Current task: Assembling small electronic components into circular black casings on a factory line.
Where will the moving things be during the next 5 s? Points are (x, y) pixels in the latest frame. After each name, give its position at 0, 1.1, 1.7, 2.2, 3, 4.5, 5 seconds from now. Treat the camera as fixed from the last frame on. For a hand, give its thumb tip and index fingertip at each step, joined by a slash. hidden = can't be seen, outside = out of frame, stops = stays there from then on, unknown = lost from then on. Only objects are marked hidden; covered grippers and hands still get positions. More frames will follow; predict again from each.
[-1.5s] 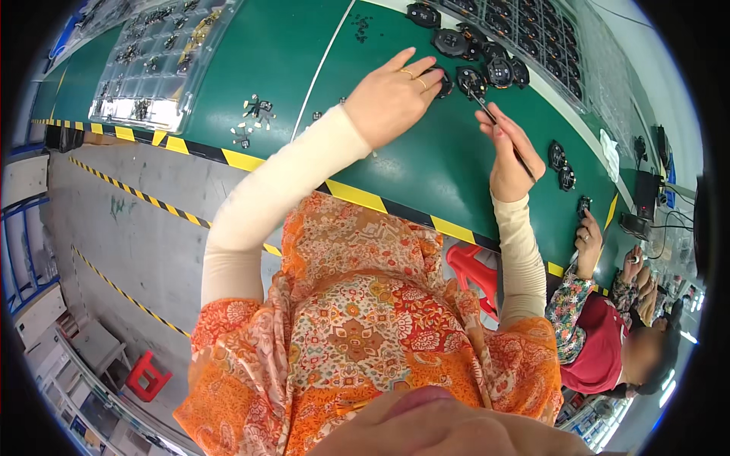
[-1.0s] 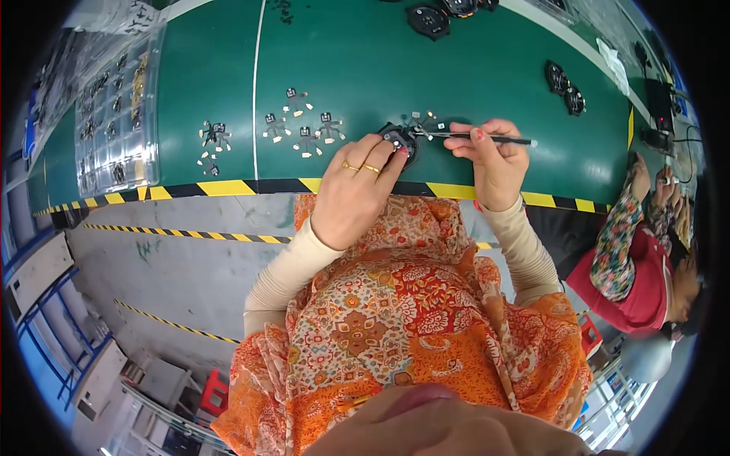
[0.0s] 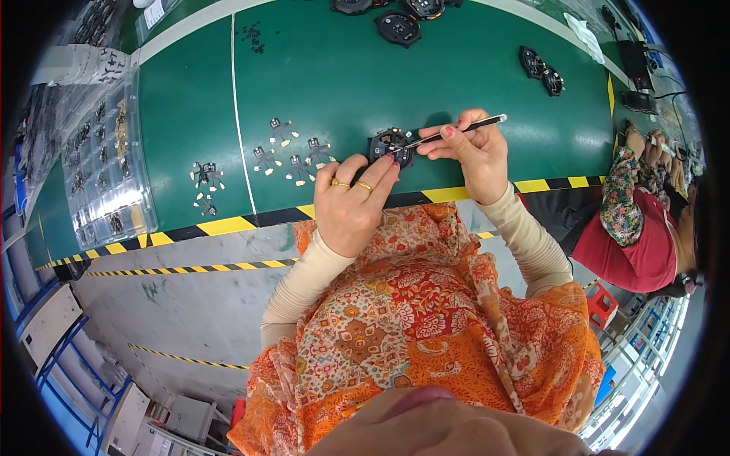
black tweezers: (454, 131) (511, 95) (406, 163) (348, 153) (443, 125) (430, 141) (408, 126)
round black casing: (390, 148) (513, 78) (523, 80) stops
round black casing: (398, 27) (398, 27) (370, 118) (375, 115) (383, 149) (416, 116) (451, 91)
small black flex circuit: (318, 152) (318, 152) (318, 152) (314, 147) (383, 143) hidden hidden
left hand: (388, 181)/(391, 166) (386, 179)/(393, 165) (388, 181)/(389, 163) (323, 169)/(319, 154) (373, 187)/(382, 164) stops
right hand: (449, 125)/(455, 122) (511, 100)/(504, 74) (402, 138)/(388, 122) (391, 184)/(364, 174) (445, 118)/(453, 111) (445, 142)/(424, 122) (435, 13)/outside

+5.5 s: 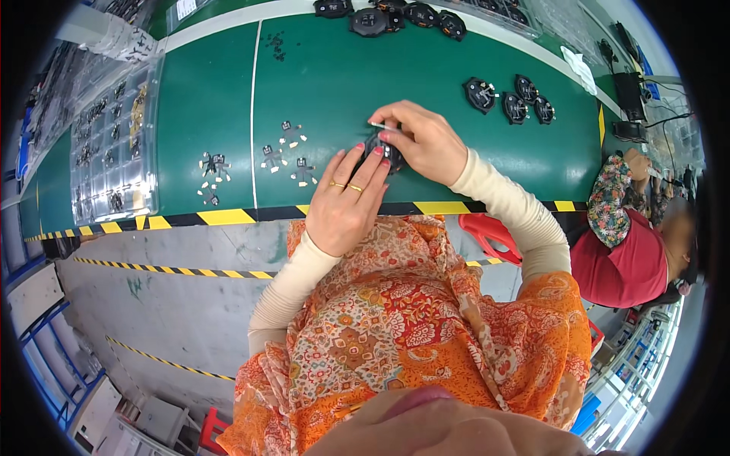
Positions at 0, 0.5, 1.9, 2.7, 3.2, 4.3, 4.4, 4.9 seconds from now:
black tweezers: (386, 127) hidden (347, 47) (341, 159) (339, 163) (345, 160) (344, 160) (422, 125)
small black flex circuit: (303, 171) (303, 171) (311, 160) (311, 161) (312, 161) (311, 158) (311, 159) (368, 110)
left hand: (378, 190)/(383, 166) (361, 205)/(370, 186) (325, 180)/(321, 166) (321, 178)/(317, 168) (323, 181)/(317, 171) (322, 179)/(317, 167) (322, 179)/(317, 167) (388, 201)/(385, 172)
right hand: (388, 134)/(376, 116) (382, 74)/(377, 63) (347, 53)/(336, 44) (380, 176)/(359, 173) (375, 181)/(356, 175) (385, 177)/(366, 170) (386, 181)/(366, 172) (432, 135)/(418, 129)

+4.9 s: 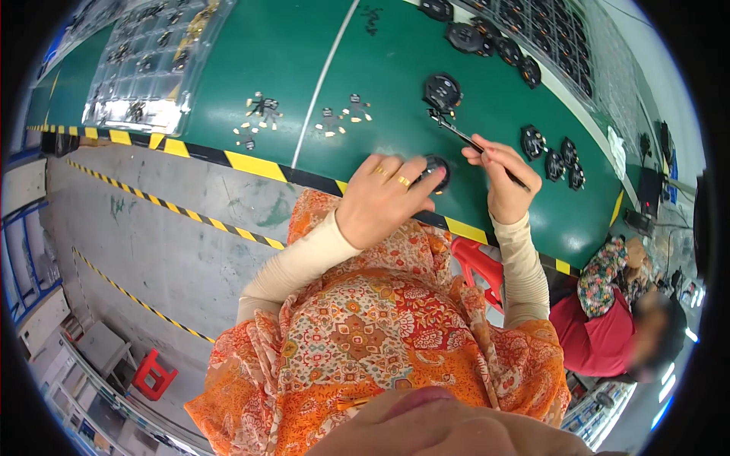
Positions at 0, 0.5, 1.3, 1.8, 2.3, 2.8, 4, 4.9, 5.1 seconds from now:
black tweezers: (479, 148) (482, 177) (475, 179) (472, 176) (464, 203) (452, 181) hidden (508, 135) (489, 140)
round black casing: (431, 173) (424, 176) (415, 169) (415, 169) (416, 168) (450, 148) (530, 144) stops
round black casing: (529, 72) (529, 72) (529, 72) (529, 72) (529, 72) (529, 72) (529, 72) (433, 133) (421, 154)
small black flex circuit: (440, 115) (447, 146) (419, 165) (418, 165) hidden hidden hidden hidden hidden
small black flex circuit: (357, 107) (357, 107) (357, 107) (357, 107) (357, 107) (357, 107) (363, 111) (463, 116) (442, 134)
left hand: (421, 205)/(431, 178) (394, 202)/(417, 182) (396, 198)/(409, 182) (401, 197)/(409, 184) (395, 195)/(411, 181) (395, 195)/(411, 181) (362, 143)/(361, 120) (426, 165)/(438, 148) (416, 188)/(432, 167)
right hand: (484, 160)/(476, 150) (493, 179)/(490, 168) (479, 175)/(480, 168) (476, 171)/(480, 166) (462, 195)/(451, 165) (463, 183)/(453, 155) (435, 184)/(441, 163) (521, 137)/(523, 127) (506, 138)/(510, 124)

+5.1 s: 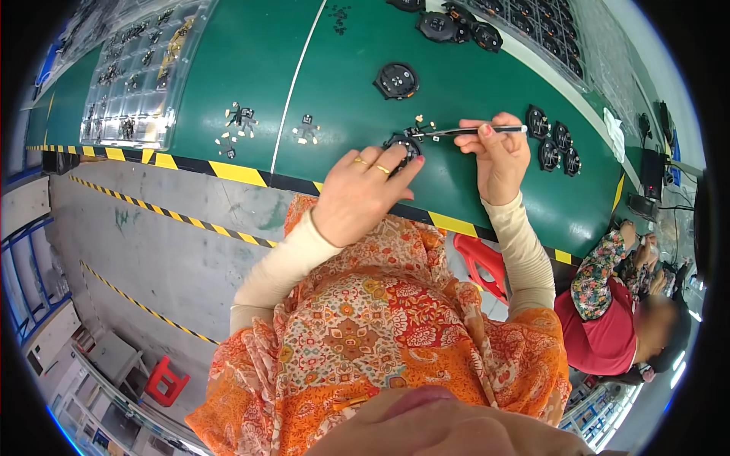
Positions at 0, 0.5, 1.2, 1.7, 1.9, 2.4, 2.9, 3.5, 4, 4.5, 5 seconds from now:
black tweezers: (470, 131) (453, 120) (441, 160) (430, 191) (418, 201) (385, 175) (346, 147) (411, 99) (445, 122) (445, 134) (439, 137)
round black casing: (396, 81) (396, 81) (396, 81) (396, 81) (396, 81) (394, 89) (375, 120) (378, 119) (367, 145) (378, 155) (376, 159)
round black casing: (401, 150) (400, 169) (400, 171) (396, 173) (396, 173) (455, 150) (504, 134) stops
small black flex circuit: (420, 129) (405, 158) hidden hidden hidden hidden hidden hidden hidden hidden hidden
small black flex circuit: (307, 128) (307, 128) (307, 128) (307, 128) (307, 128) (307, 128) (309, 130) (368, 74) (386, 113) (380, 139) (378, 151)
left hand: (397, 186)/(411, 164) (379, 196)/(395, 183) (376, 197)/(392, 181) (377, 200)/(395, 184) (372, 199)/(398, 184) (396, 151)/(400, 109) (317, 158)/(315, 136) (386, 158)/(381, 122) (375, 181)/(384, 153) (365, 188)/(377, 169) (351, 187)/(369, 171)
right hand: (488, 127)/(492, 112) (455, 112)/(452, 91) unknown

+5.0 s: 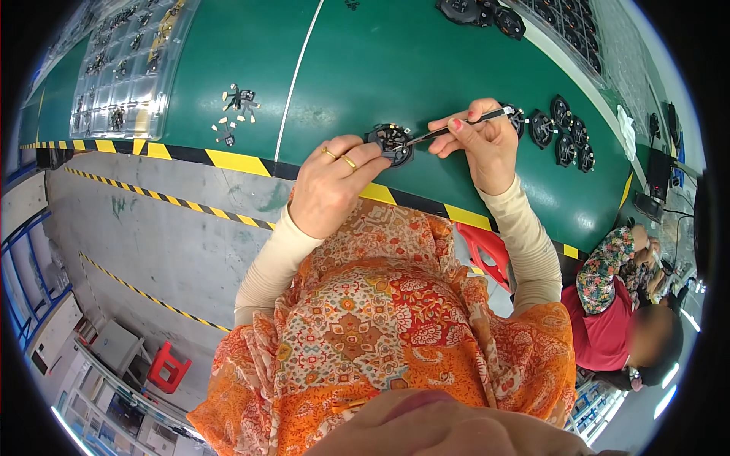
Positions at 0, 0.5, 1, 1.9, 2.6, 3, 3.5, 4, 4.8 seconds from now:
black tweezers: (459, 125) (466, 127) (403, 182) (474, 155) (452, 183) (476, 182) (503, 174) (562, 165) (586, 170)
round black casing: (542, 128) (542, 128) (542, 128) (542, 128) (542, 128) (542, 128) (542, 128) (590, 157) (603, 172)
round black casing: (389, 145) (389, 145) (389, 142) (471, 127) (435, 145) (463, 147) (495, 144) (529, 155) (529, 155)
left hand: (362, 174)/(381, 158) (361, 179)/(387, 163) (362, 181)/(385, 158) (349, 167)/(375, 159) (383, 181)/(413, 168) (383, 182)/(415, 168) (418, 187)/(435, 169) stops
right hand: (455, 120)/(465, 114) (466, 117)/(469, 106) (417, 176)/(394, 145) (487, 158)/(483, 133) (456, 180)/(443, 153) (477, 183)/(472, 154) (507, 179)/(504, 155) (563, 165)/(565, 153) (583, 166)/(587, 163)

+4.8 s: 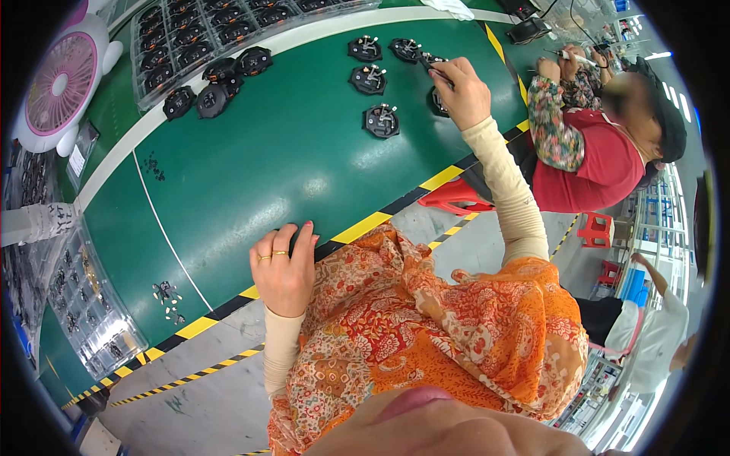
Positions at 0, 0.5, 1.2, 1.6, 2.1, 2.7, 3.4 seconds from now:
black tweezers: (438, 75) (344, 128) (189, 257) (203, 229) (224, 192) (221, 185) (230, 192)
round black casing: (436, 67) (422, 76) (393, 95) stops
bunch of small black flex circuits: (167, 294) (167, 294) (185, 280) (191, 271) (173, 250) (176, 245) (163, 234)
left hand: (313, 239)/(307, 226) (316, 242)/(311, 226) (204, 306)/(192, 298) (204, 285)/(195, 273) (197, 248)/(185, 248) (195, 246)/(183, 244) (194, 237)/(179, 235)
right hand: (431, 75)/(433, 68) (377, 113)/(362, 100) (191, 258)/(180, 263) (211, 189)/(193, 208) (217, 190)/(205, 199) (219, 182)/(203, 193) (222, 184)/(204, 199)

